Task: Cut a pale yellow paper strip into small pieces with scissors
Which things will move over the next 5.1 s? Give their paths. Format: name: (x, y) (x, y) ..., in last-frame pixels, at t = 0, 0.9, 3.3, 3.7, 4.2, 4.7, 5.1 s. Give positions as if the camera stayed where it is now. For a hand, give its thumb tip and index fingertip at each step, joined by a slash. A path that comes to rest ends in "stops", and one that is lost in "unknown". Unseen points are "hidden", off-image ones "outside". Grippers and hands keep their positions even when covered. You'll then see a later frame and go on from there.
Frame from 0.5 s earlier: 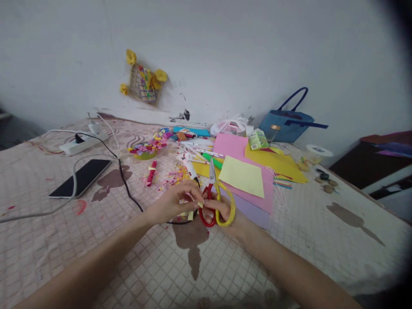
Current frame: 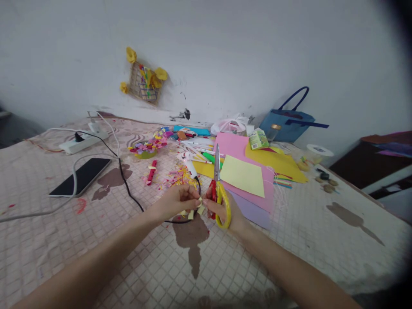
scissors with yellow and red handles: (218, 191) (204, 202) stops
small pale yellow paper strip: (200, 200) (184, 172) (182, 169) (181, 170) (180, 169) stops
left hand: (203, 204)/(199, 201) (183, 173)/(182, 177) (184, 172)/(183, 175) (183, 173)/(181, 176) (181, 170)/(179, 173) stops
right hand: (202, 200)/(208, 198) (196, 209)/(202, 215) (198, 208)/(205, 214) stops

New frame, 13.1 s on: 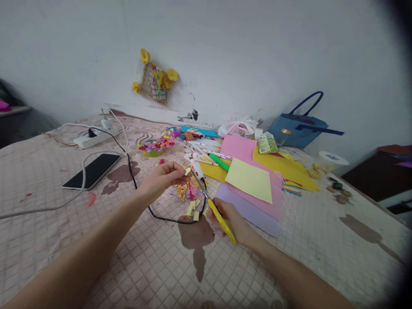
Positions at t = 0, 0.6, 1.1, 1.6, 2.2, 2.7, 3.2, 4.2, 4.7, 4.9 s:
left hand: (186, 171)/(182, 173) (187, 175)/(183, 178) (187, 176)/(183, 177) (190, 174)/(186, 176) (192, 175)/(188, 177) (190, 171)/(190, 175) (193, 175)/(191, 178) (189, 173)/(186, 176) stops

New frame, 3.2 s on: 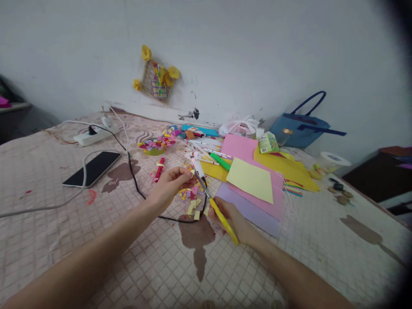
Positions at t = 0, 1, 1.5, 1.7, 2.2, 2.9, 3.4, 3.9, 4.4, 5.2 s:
scissors with yellow and red handles: (214, 204) (214, 203) (214, 204) (214, 204) (213, 204) (214, 204) (214, 206) (214, 207) (214, 207) (219, 197)
small pale yellow paper strip: (192, 173) (190, 173) (190, 174) (190, 174) (190, 174) (190, 174) (187, 177) (186, 178) (186, 178) (191, 182)
left hand: (194, 174)/(192, 177) (190, 172)/(187, 175) (190, 173)/(187, 176) (190, 174)/(187, 177) (190, 174)/(187, 176) (190, 174)/(187, 177) (188, 176)/(184, 179) (188, 178)/(183, 179) (188, 179)/(183, 180) (192, 182)/(189, 185)
right hand: (210, 217)/(215, 216) (207, 211)/(213, 216) (210, 212)/(217, 217) (210, 213)/(217, 217) (209, 212)/(216, 217) (210, 213)/(216, 217) (210, 216)/(217, 219) (213, 219)/(217, 220) (212, 219)/(217, 221) (209, 202)/(215, 209)

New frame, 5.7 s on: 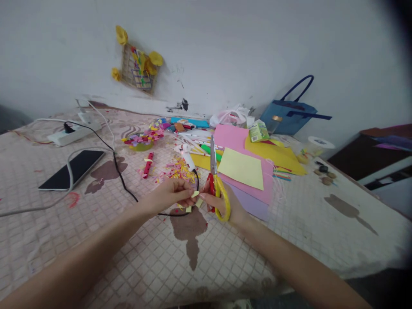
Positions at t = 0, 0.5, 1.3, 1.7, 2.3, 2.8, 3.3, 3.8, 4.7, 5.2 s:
scissors with yellow and red handles: (215, 182) (213, 183) (203, 197) stops
small pale yellow paper strip: (195, 194) (196, 200) (169, 161) (172, 163) stops
left hand: (198, 194)/(196, 198) (200, 200)/(195, 200) (170, 160)/(166, 164) (173, 162)/(169, 166) stops
right hand: (199, 195)/(205, 191) (197, 197)/(204, 194) (194, 206)/(208, 208) (195, 207)/(206, 208) (196, 208)/(205, 209) (195, 208)/(205, 209) (198, 207)/(206, 209) (197, 207)/(207, 208) (198, 204)/(206, 209) (198, 198)/(208, 208)

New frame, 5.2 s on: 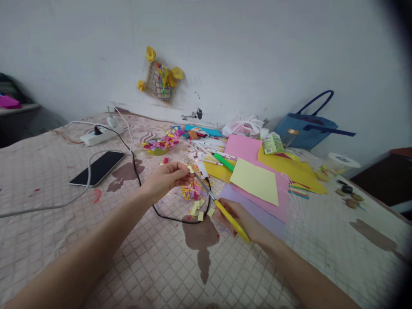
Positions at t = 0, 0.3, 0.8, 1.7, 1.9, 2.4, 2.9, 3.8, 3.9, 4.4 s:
small pale yellow paper strip: (191, 169) (191, 169) (191, 170) (191, 171) (191, 171) (191, 170) (192, 171) (193, 172) (193, 172) (192, 181)
left hand: (189, 170)/(187, 173) (190, 171)/(188, 173) (191, 170)/(188, 173) (191, 173)/(187, 175) (191, 173)/(187, 174) (192, 172)/(187, 174) (193, 174)/(189, 175) (194, 174)/(189, 176) (194, 174)/(189, 176) (193, 182)/(189, 184)

